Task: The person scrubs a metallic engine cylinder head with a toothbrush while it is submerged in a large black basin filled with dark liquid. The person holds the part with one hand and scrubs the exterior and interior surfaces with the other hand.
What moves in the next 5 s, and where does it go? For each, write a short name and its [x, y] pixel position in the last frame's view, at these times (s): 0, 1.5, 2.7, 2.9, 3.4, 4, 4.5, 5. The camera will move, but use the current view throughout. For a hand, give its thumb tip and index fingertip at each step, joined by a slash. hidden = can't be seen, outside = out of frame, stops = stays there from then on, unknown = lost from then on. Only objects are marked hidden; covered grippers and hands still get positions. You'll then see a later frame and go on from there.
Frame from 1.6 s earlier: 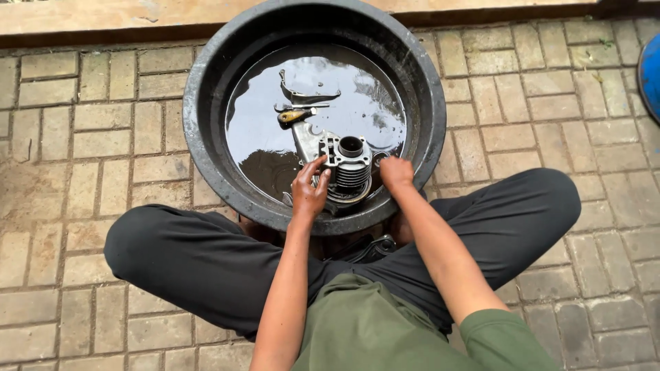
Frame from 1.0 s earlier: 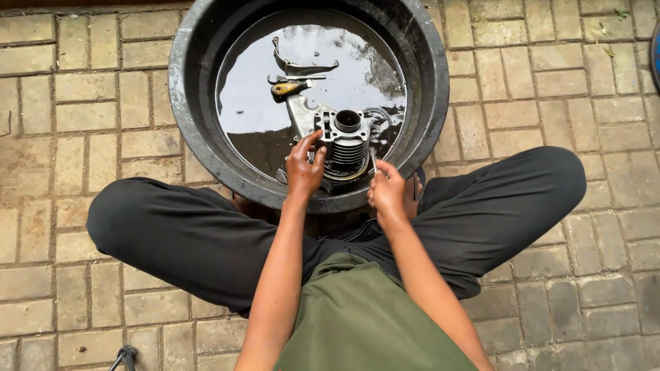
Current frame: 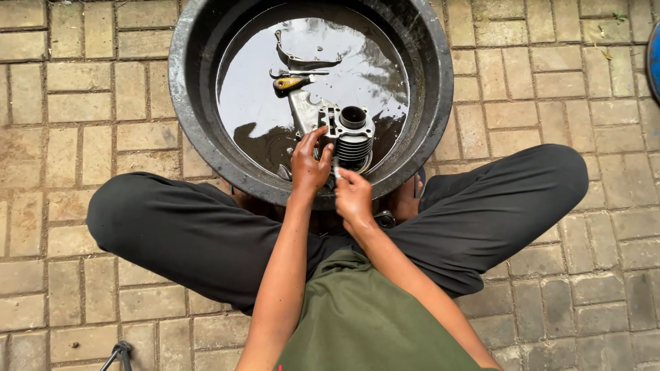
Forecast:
white toothbrush: [337, 173] [355, 169] [360, 168] [357, 170] [342, 169] [383, 167] [373, 169] [368, 189]
right hand: [341, 180]/[337, 169] [360, 177]/[357, 171] [364, 177]/[360, 173] [358, 177]/[354, 174] [347, 179]/[343, 175] [383, 180]/[385, 175] [373, 180]/[372, 173] [370, 171]/[374, 168]

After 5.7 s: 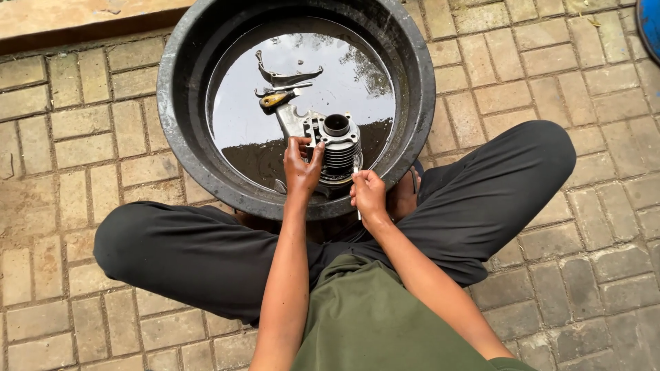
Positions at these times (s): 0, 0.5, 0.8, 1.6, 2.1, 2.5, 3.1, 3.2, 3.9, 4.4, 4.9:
white toothbrush: [357, 192] [341, 140] [338, 144] [349, 138] [394, 119] [365, 133] [337, 163] [332, 167] [329, 176] [335, 175] [334, 172]
left hand: [323, 144]/[310, 143] [308, 148]/[307, 149] [305, 146]/[303, 148] [306, 151]/[306, 153] [305, 152]/[305, 153] [302, 147]/[304, 146] [302, 145]/[308, 142] [303, 146]/[308, 144] stops
right hand: [354, 174]/[353, 176] [355, 146]/[351, 145] [348, 153]/[347, 156] [356, 153]/[353, 155] [398, 124]/[397, 123] [369, 146]/[369, 150] [351, 173]/[344, 170] [345, 178]/[342, 176] [341, 185]/[343, 184] [343, 184]/[348, 184] [345, 184]/[343, 183]

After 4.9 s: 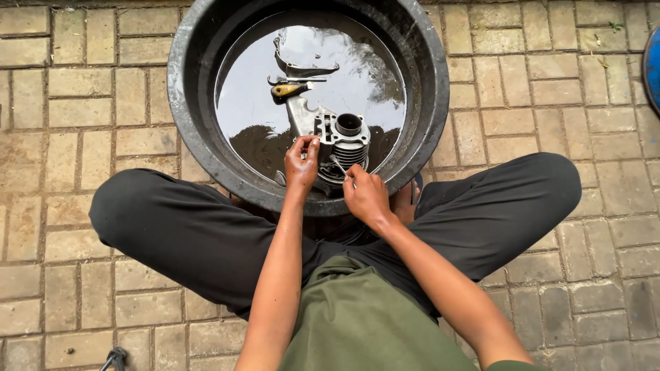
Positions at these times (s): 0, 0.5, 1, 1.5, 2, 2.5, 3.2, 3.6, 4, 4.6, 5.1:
right hand: [350, 180]/[348, 179] [346, 179]/[343, 180] [347, 175]/[343, 175] [343, 184]/[339, 184] [341, 169]/[338, 170] [336, 176]/[334, 178] [349, 178]/[346, 180] [350, 178]/[346, 180] [347, 180]/[344, 182] [346, 178]/[342, 180] [334, 173]/[331, 183]

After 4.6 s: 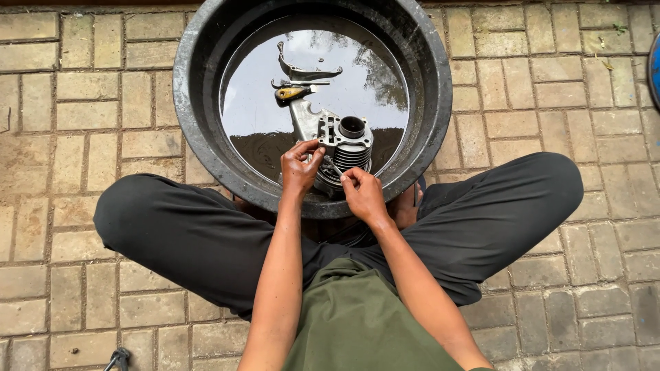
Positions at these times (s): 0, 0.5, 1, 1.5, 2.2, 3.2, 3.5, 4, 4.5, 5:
white toothbrush: [337, 170] [332, 174] [335, 171] hidden hidden [387, 139] [378, 149] [379, 144] [373, 190] [352, 215]
left hand: [322, 151]/[321, 142] [309, 150]/[321, 143] [312, 148]/[322, 143] [320, 150]/[320, 145] [320, 150]/[319, 148] [317, 149]/[316, 149] [320, 149]/[317, 148] [301, 138]/[300, 124] [319, 172]/[321, 151] [325, 168]/[322, 156]
right hand: [345, 179]/[341, 181] [333, 174]/[330, 184] [337, 174]/[334, 185] [375, 158]/[370, 157] [364, 153]/[360, 156] [397, 145]/[391, 144] [386, 153]/[384, 156] [385, 149]/[387, 154] [356, 184]/[350, 180] [340, 198]/[339, 199]

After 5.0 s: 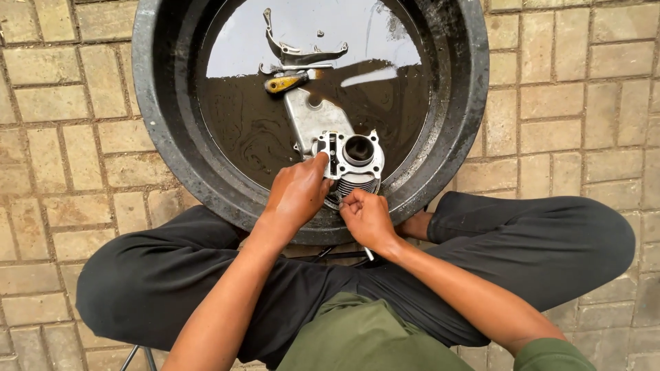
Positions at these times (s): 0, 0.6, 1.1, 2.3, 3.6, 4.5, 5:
white toothbrush: [358, 230] [351, 238] [343, 230] [344, 232] [343, 229] [342, 229] [356, 237]
right hand: [344, 208]/[343, 208] [346, 207]/[345, 208] [342, 202]/[342, 201] [345, 203]/[348, 203] [344, 202]/[348, 199] [340, 201]/[345, 198] [352, 205]/[356, 203]

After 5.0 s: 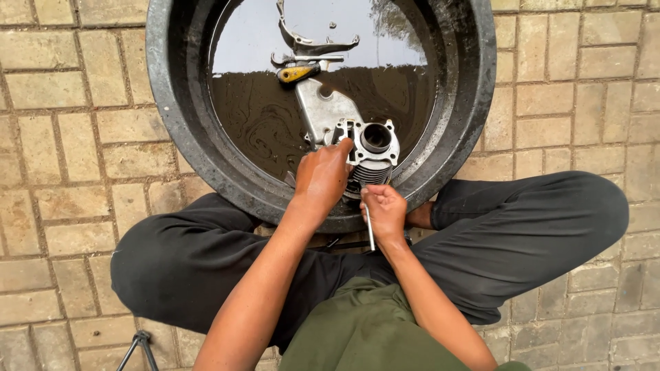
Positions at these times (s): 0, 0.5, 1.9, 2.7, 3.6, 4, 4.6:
white toothbrush: [368, 221] [359, 217] [345, 217] [394, 210] [386, 179] [391, 173] [387, 174]
right hand: [365, 190]/[368, 187] [359, 187]/[362, 185] [346, 187]/[350, 185] [390, 182]/[394, 176] [387, 178]/[384, 178] [393, 172]/[390, 172] [388, 175]/[385, 176]

